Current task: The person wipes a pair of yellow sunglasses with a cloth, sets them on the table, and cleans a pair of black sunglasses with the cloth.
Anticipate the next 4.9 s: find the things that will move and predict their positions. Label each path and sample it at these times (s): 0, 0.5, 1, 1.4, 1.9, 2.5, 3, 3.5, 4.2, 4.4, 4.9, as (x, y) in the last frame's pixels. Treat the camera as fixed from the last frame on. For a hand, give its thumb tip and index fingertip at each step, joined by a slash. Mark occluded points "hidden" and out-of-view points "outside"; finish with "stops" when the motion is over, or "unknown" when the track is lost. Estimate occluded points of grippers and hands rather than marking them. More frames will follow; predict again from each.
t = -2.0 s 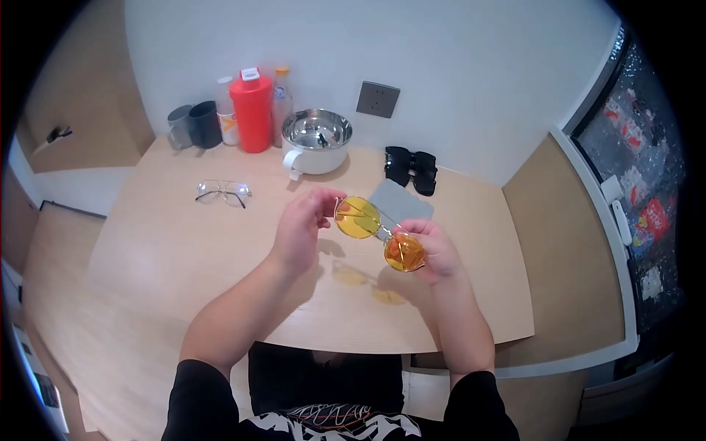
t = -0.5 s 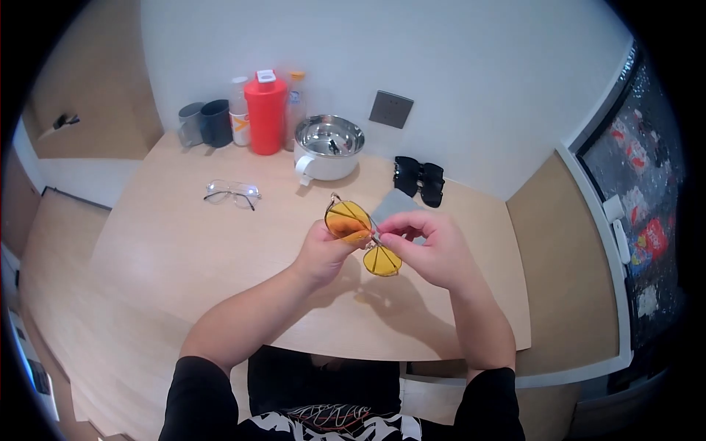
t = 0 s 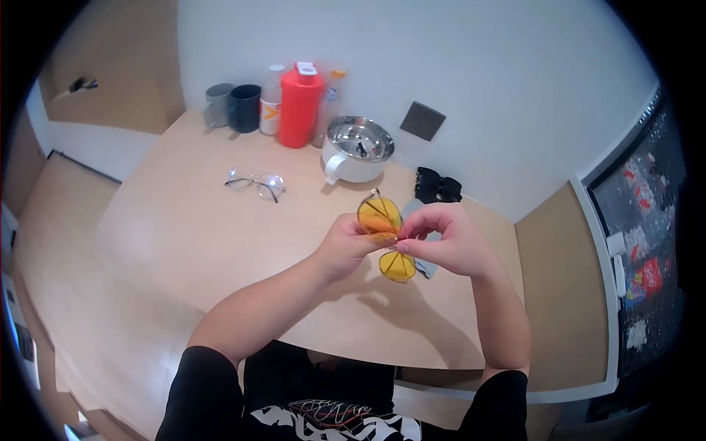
yellow-tinted sunglasses: (388, 238) (305, 152) (265, 157) (263, 167) (262, 172) stops
grey cleaning cloth: (424, 236) (424, 236) (424, 236) (424, 236) (424, 236) (424, 236) (421, 237) (445, 251) (412, 260) (409, 264) (405, 266)
left hand: (391, 238)/(396, 230) (382, 258)/(384, 256) (386, 275)/(398, 262) (392, 273)/(406, 253) (391, 269)/(402, 253) (385, 258)/(386, 249) (388, 261)/(384, 253) (399, 245)/(395, 235) (395, 243)/(399, 234) (395, 252)/(400, 238) (393, 251)/(397, 241)
right hand: (405, 245)/(404, 241) (318, 149)/(318, 140) (271, 151)/(273, 150) (265, 161)/(267, 159) (265, 164)/(266, 164) (411, 140)/(414, 140) (440, 239)/(452, 226) (454, 245)/(456, 230) (431, 250)/(430, 236) (425, 248)/(425, 238) (447, 219)/(466, 210)

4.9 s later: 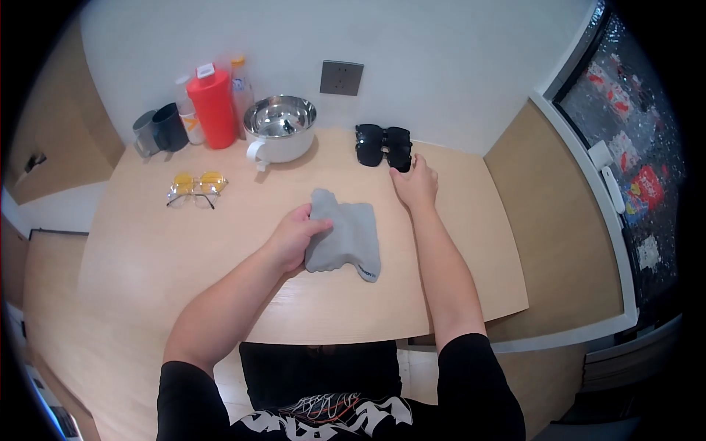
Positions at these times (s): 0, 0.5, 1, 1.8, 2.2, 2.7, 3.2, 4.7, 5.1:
grey cleaning cloth: (344, 235) (345, 234) (342, 234) (337, 240) (337, 243) (348, 217) stops
black sunglasses with gold chain arms: (384, 155) (376, 160) (366, 175) (366, 173) (365, 189) (348, 210) (324, 238) (312, 260) (311, 261)
left hand: (330, 221)/(336, 210) (329, 212)/(337, 209) (327, 212)/(337, 209) (325, 210)/(339, 210) (317, 202)/(338, 209) (315, 207)/(314, 194) (327, 241)/(332, 218) (324, 235)/(327, 221) (324, 233)/(328, 219)
right hand: (397, 171)/(416, 156) (390, 175)/(404, 162) (375, 192)/(381, 185) (359, 196)/(384, 147) (358, 217)/(358, 191) (347, 237)/(342, 209) (331, 267)/(319, 235) (348, 241)/(344, 250) (349, 238)/(345, 246)

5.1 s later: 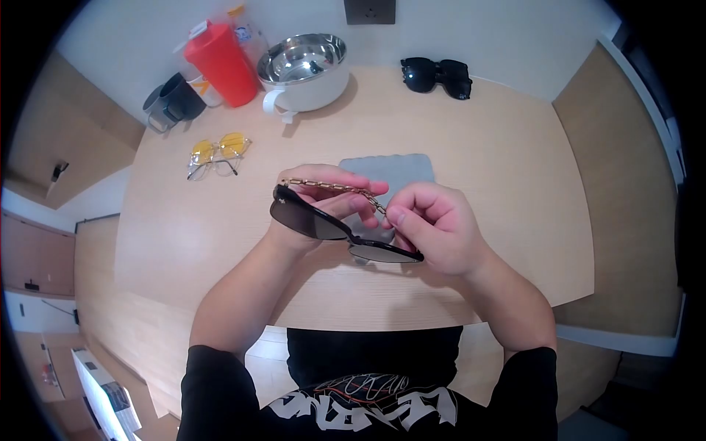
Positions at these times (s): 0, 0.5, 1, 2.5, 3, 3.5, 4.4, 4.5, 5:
grey cleaning cloth: (390, 181) (390, 181) (390, 181) (390, 181) (382, 165) (377, 197) (368, 247) (354, 250) (342, 246)
black sunglasses with gold chain arms: (347, 235) (350, 243) (348, 237) (357, 189) (347, 205) (340, 202) (338, 228) (341, 234) (351, 235)
left hand: (357, 204)/(362, 184) (358, 211)/(356, 191) (359, 200)/(344, 185) (357, 187)/(368, 178) (339, 193)/(349, 194) (336, 203)/(351, 201) (336, 198)/(338, 220) (343, 201)/(342, 220) (354, 194)/(376, 206)
right hand: (392, 212)/(387, 222) (389, 218)/(386, 226) (389, 213)/(384, 222) (407, 170)/(400, 177) (371, 223)/(362, 204) (383, 205)/(391, 171) (390, 225)/(397, 191) (381, 223)/(391, 190) (354, 217)/(366, 177)

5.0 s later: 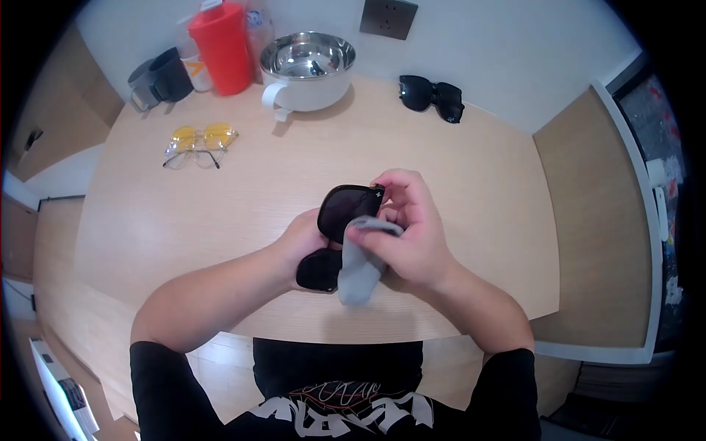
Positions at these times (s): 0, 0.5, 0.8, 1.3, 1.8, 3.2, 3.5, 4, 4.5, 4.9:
grey cleaning cloth: (363, 259) (367, 248) (371, 243) (359, 263) (361, 259) (356, 274) (358, 267) (356, 266) (384, 235) (404, 231)
left hand: (348, 203)/(367, 218) (350, 211)/(362, 218) (355, 217)/(366, 226) (354, 213)/(369, 222) (355, 218)/(370, 226) (361, 225)/(372, 226) (362, 225)/(376, 224) (359, 216)/(377, 221) (354, 216)/(373, 226) (347, 217)/(354, 231)
right hand: (357, 228)/(373, 189) (345, 249)/(373, 189) (359, 227)/(386, 176) (343, 254)/(360, 195) (352, 241)/(378, 187) (340, 256)/(380, 195) (339, 255)/(378, 188) (341, 244)/(369, 187) (366, 211)/(387, 177) (388, 201)/(402, 164)

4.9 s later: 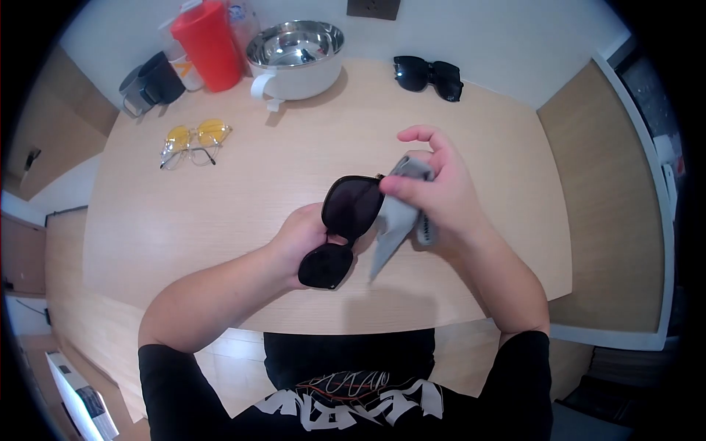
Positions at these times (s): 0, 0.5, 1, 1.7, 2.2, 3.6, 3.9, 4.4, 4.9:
grey cleaning cloth: (402, 214) (396, 173) (424, 215) (381, 219) (381, 206) (344, 235) (346, 238) (367, 211) (347, 231)
left hand: (345, 204)/(354, 218) (341, 215)/(341, 224) (340, 208)/(339, 218) (351, 210)/(356, 223) (358, 217)/(355, 226) (355, 211)/(353, 225) (354, 211)/(351, 226) (354, 216)/(347, 228) (347, 204)/(342, 217)
right hand: (384, 184)/(398, 144) (407, 198)/(412, 168) (422, 174)/(413, 167) (380, 206)/(383, 206) (379, 211)/(380, 199) (363, 250)/(350, 230) (359, 260)/(347, 243) (375, 227)/(371, 216) (360, 241)/(350, 232)

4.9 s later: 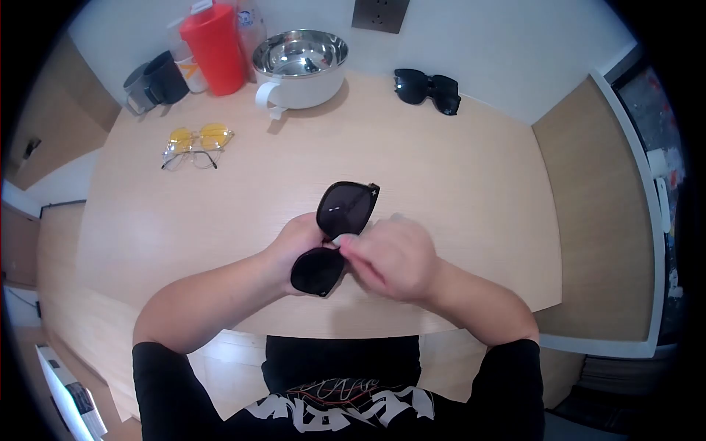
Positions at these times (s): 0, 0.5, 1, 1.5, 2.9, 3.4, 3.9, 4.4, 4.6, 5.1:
grey cleaning cloth: (344, 240) hidden hidden hidden (346, 251) (391, 231) (384, 220) (357, 248) (387, 231) (381, 230)
black sunglasses with gold chain arms: (335, 243) (345, 245) (350, 249) (349, 249) (336, 249) (343, 265) (341, 262) (341, 260) (346, 271) (348, 267)
left hand: (345, 214)/(339, 226) (356, 219)/(358, 229) (362, 219)/(362, 231) (355, 225)/(358, 232) (351, 227)/(349, 238) (358, 247)/(361, 246) (352, 235)/(351, 243) (351, 234)/(355, 241) (356, 241)/(360, 255) (350, 248)/(362, 250)
right hand: (356, 250)/(347, 242) (376, 218)/(369, 205) (362, 245)/(348, 232) (362, 247)/(349, 232) (354, 263)/(349, 252) (389, 224)/(394, 210) (386, 234)/(385, 216) (373, 259)/(363, 245) (386, 227)/(389, 210) (385, 227)/(385, 209)

